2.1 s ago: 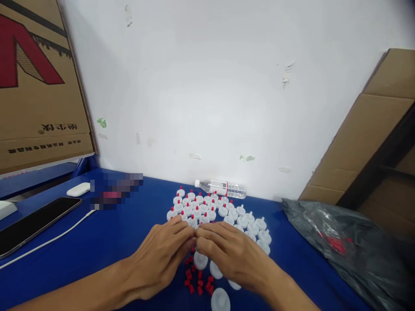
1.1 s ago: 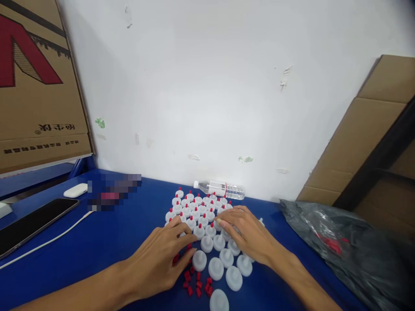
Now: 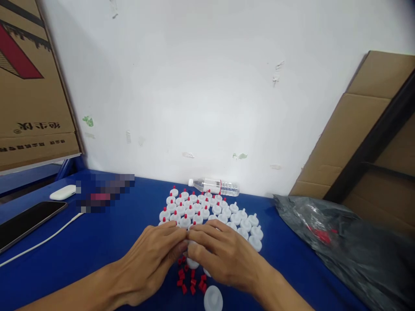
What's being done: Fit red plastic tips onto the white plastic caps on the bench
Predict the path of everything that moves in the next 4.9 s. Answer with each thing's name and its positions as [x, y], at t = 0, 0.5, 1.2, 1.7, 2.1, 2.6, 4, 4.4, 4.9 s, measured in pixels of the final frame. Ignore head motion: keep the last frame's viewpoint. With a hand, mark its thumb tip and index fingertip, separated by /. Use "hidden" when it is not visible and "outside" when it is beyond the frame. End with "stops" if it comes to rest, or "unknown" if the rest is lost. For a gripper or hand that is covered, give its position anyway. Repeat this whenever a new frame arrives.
white plastic cap: [192, 243] [212, 222] hidden hidden hidden hidden hidden hidden hidden
white plastic cap: hidden hidden hidden hidden hidden hidden [175, 231] [188, 236] [189, 243]
left hand: [177, 247]/[183, 247] [183, 243]/[185, 249] [182, 240]/[188, 244] [182, 236]/[188, 243] [179, 232]/[187, 235] [188, 244]/[188, 243] [169, 224]/[162, 237] [179, 229]/[179, 236] [180, 241]/[181, 251]
right hand: [194, 248]/[189, 257] [215, 219]/[207, 216] [209, 227]/[199, 228] [209, 229]/[200, 235] [202, 238]/[189, 232] [198, 245]/[188, 245] [200, 240]/[186, 231] [184, 255]/[181, 224] [187, 247]/[182, 235]

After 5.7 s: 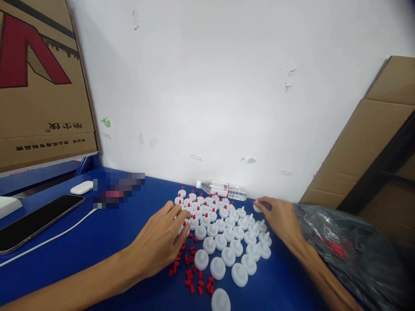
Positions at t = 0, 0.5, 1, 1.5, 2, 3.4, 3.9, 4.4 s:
white plastic cap: hidden hidden [203, 236] [202, 240] [262, 205] hidden hidden hidden
white plastic cap: hidden hidden hidden hidden hidden [203, 231] [264, 207] [274, 222]
left hand: [188, 225]/[190, 224] [184, 223]/[185, 227] [194, 240]/[195, 242] [190, 245]/[185, 260] [192, 239]/[192, 244] [189, 233]/[185, 248] [190, 236]/[192, 244] [188, 228]/[196, 224]
right hand: [257, 200]/[256, 204] [255, 198]/[250, 197] [200, 244]/[198, 228] [209, 238]/[205, 231] [261, 204]/[260, 205] [212, 234]/[207, 227] [265, 203]/[265, 205] [276, 219]/[273, 219]

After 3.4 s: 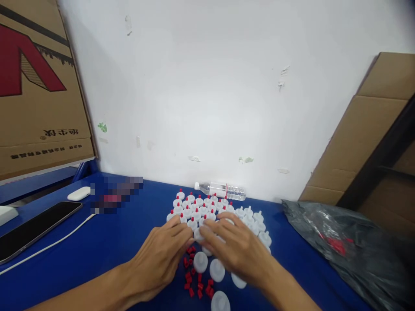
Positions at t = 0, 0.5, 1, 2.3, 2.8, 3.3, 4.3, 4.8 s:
white plastic cap: [200, 234] [263, 206] [273, 222] [267, 223] hidden hidden hidden hidden
white plastic cap: hidden hidden hidden [201, 234] [225, 210] [265, 208] hidden hidden
white plastic cap: hidden hidden hidden hidden hidden hidden [182, 222] [201, 245]
left hand: [186, 236]/[183, 252] [188, 239]/[190, 247] [186, 231]/[194, 227] [190, 242]/[191, 248] [182, 223]/[175, 247] [187, 234]/[189, 239] [179, 219]/[181, 221] [186, 240]/[185, 253]
right hand: [209, 237]/[204, 230] [263, 202]/[263, 204] [275, 218]/[272, 218] [199, 253]/[197, 245] [234, 213]/[222, 209] [264, 202]/[265, 205] [245, 202]/[241, 202] [200, 248]/[195, 237]

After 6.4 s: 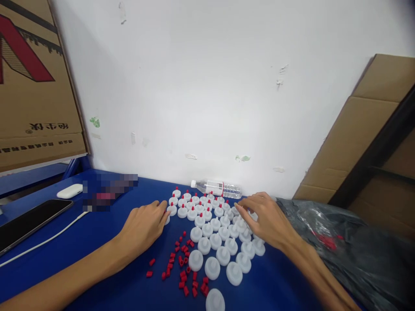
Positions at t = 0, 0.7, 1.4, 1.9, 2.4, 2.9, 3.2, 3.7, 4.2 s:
white plastic cap: [166, 219] [193, 244] [240, 213] [226, 218] hidden hidden hidden hidden hidden
white plastic cap: [172, 210] [172, 210] [172, 210] [172, 210] [172, 211] [176, 211] [193, 246] [223, 211] [217, 223]
left hand: [167, 210]/[163, 215] [187, 231]/[175, 252] [181, 225]/[185, 226] [176, 213]/[181, 200] [172, 210]/[175, 201] [174, 209]/[173, 213] [186, 238]/[182, 241] [174, 214]/[165, 236] [183, 224]/[181, 231]
right hand: [238, 206]/[238, 213] [195, 247]/[190, 235] [231, 211]/[231, 210] [226, 214]/[225, 214] [224, 218]/[224, 217] [225, 214]/[222, 211] [190, 262]/[191, 235] [224, 216]/[216, 216] [219, 221]/[220, 221]

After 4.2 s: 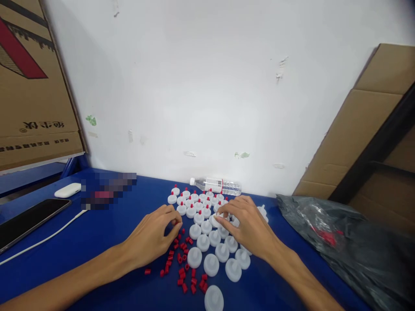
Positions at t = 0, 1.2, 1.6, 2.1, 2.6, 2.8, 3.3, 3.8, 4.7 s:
white plastic cap: [182, 209] [192, 226] [202, 219] [215, 231] [213, 246] stops
white plastic cap: hidden hidden [190, 213] [190, 213] [190, 213] [190, 213] [190, 213] [184, 214] [241, 196]
small red plastic tip: [182, 203] [182, 225] hidden hidden hidden hidden hidden hidden hidden
left hand: [181, 221]/[180, 229] [185, 227]/[181, 228] [178, 231]/[169, 248] [183, 225]/[183, 231] [182, 219]/[187, 220] [179, 216]/[187, 209] [181, 214]/[191, 207] [184, 218]/[178, 222] [175, 213]/[165, 232]
right hand: [218, 218]/[219, 217] [198, 244]/[196, 215] [210, 228]/[200, 226] [214, 227]/[217, 227] [210, 239]/[215, 241] [219, 217]/[221, 224] [227, 206]/[224, 211] [212, 222]/[207, 206] [238, 198]/[236, 195]

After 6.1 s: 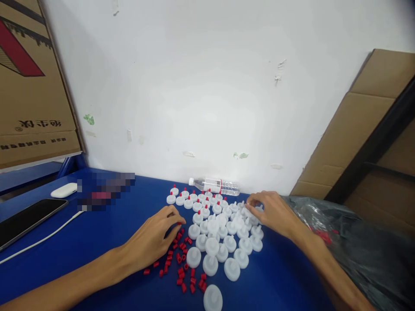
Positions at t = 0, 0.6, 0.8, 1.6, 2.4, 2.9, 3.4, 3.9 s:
white plastic cap: hidden hidden hidden [224, 192] [208, 203] [225, 200] stops
left hand: [180, 225]/[187, 225] [180, 227]/[186, 228] [180, 227]/[186, 229] [176, 209]/[182, 212] [172, 207]/[162, 232] [179, 214]/[178, 225] [175, 215]/[179, 219] [175, 217]/[179, 220]
right hand: [248, 204]/[248, 208] [247, 206]/[249, 210] [245, 203]/[247, 208] [215, 192]/[214, 191] [204, 209]/[190, 190] [223, 195]/[223, 197] [222, 198]/[225, 199] [221, 199]/[227, 201]

